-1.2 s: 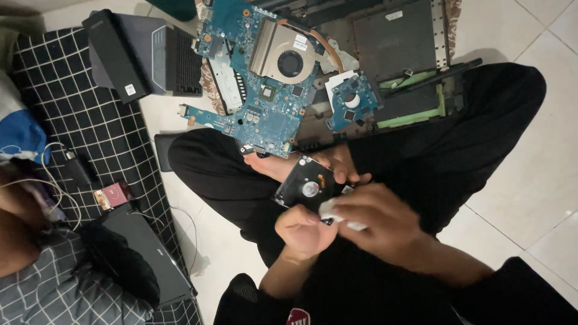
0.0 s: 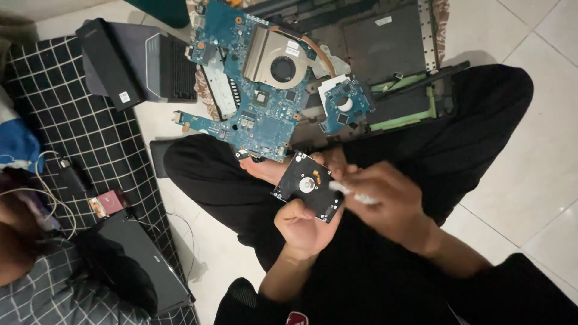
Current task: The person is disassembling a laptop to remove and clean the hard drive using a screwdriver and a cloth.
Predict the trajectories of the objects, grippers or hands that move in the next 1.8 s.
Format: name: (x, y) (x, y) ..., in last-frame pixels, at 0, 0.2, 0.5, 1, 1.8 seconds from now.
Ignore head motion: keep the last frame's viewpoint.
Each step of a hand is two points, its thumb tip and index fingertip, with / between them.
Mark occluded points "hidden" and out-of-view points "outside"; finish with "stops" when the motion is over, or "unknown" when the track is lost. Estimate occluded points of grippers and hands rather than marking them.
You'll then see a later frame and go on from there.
black laptop hard drive: (309, 187) (311, 187) (311, 188) (310, 186) (275, 204)
white cleaning cloth: (352, 192) (343, 213) (352, 194) (345, 202) (331, 126)
left hand: (307, 216)/(320, 153) (307, 219)/(326, 156) (309, 219)/(326, 156) (313, 215)/(324, 151) (230, 203)/(283, 177)
right hand: (338, 200)/(337, 191) (339, 206)/(338, 195) (341, 201)/(342, 192) (341, 198)/(342, 195) (328, 156)/(322, 129)

